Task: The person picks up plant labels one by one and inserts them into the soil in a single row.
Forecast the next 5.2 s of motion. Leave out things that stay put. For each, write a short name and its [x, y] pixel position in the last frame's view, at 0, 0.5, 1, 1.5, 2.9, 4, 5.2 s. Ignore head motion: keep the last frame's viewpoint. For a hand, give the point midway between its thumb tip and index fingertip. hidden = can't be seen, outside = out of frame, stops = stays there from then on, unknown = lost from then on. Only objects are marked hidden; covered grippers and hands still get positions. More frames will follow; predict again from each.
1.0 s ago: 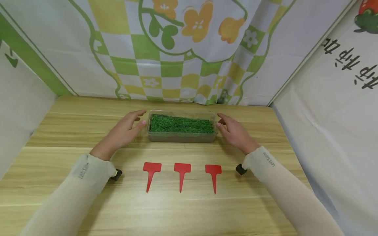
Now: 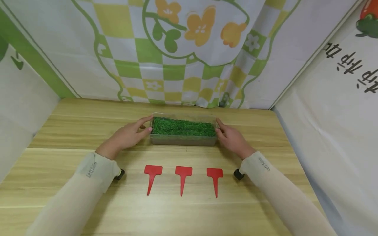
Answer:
right hand: [210, 123] [210, 123] [211, 125] [210, 128] [209, 128] [212, 153] [204, 176]

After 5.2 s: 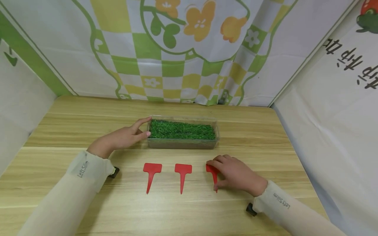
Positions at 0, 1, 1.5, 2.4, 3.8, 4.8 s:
red T-shaped plant label: [213, 173] [216, 169] [219, 156] [211, 123] [206, 129] [207, 127]
right hand: [204, 174] [208, 165] [211, 152] [207, 118] [200, 125] [196, 140]

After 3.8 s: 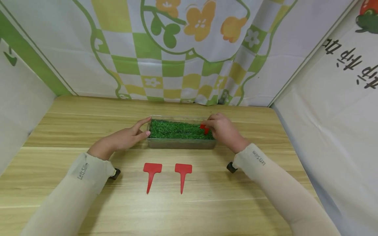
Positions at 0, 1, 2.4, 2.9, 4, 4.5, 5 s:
red T-shaped plant label: [183, 173] [183, 173] [182, 173] [182, 173] [184, 168] [185, 165] [189, 144]
right hand: [200, 125] [196, 140] [172, 179] [172, 178] [177, 163] [179, 157] [186, 138]

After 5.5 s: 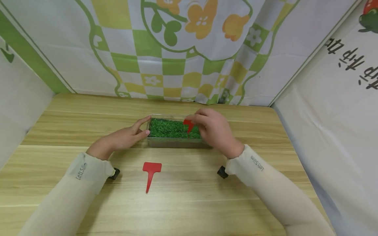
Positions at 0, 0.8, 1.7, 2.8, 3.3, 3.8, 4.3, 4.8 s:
right hand: [189, 119] [184, 120] [181, 123] [181, 135] [167, 157] [148, 171] [139, 176] [139, 175]

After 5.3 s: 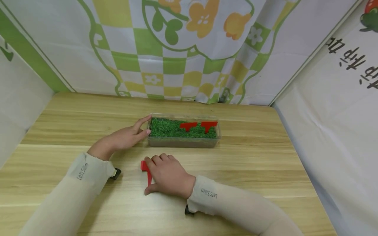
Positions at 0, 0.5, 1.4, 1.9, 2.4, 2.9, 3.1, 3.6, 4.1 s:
red T-shaped plant label: [148, 170] [150, 170] [153, 166] [161, 137] [166, 121] [165, 123] stops
right hand: [141, 174] [144, 170] [148, 159] [157, 132] [162, 115] [160, 119] [159, 120] [158, 123] [164, 118]

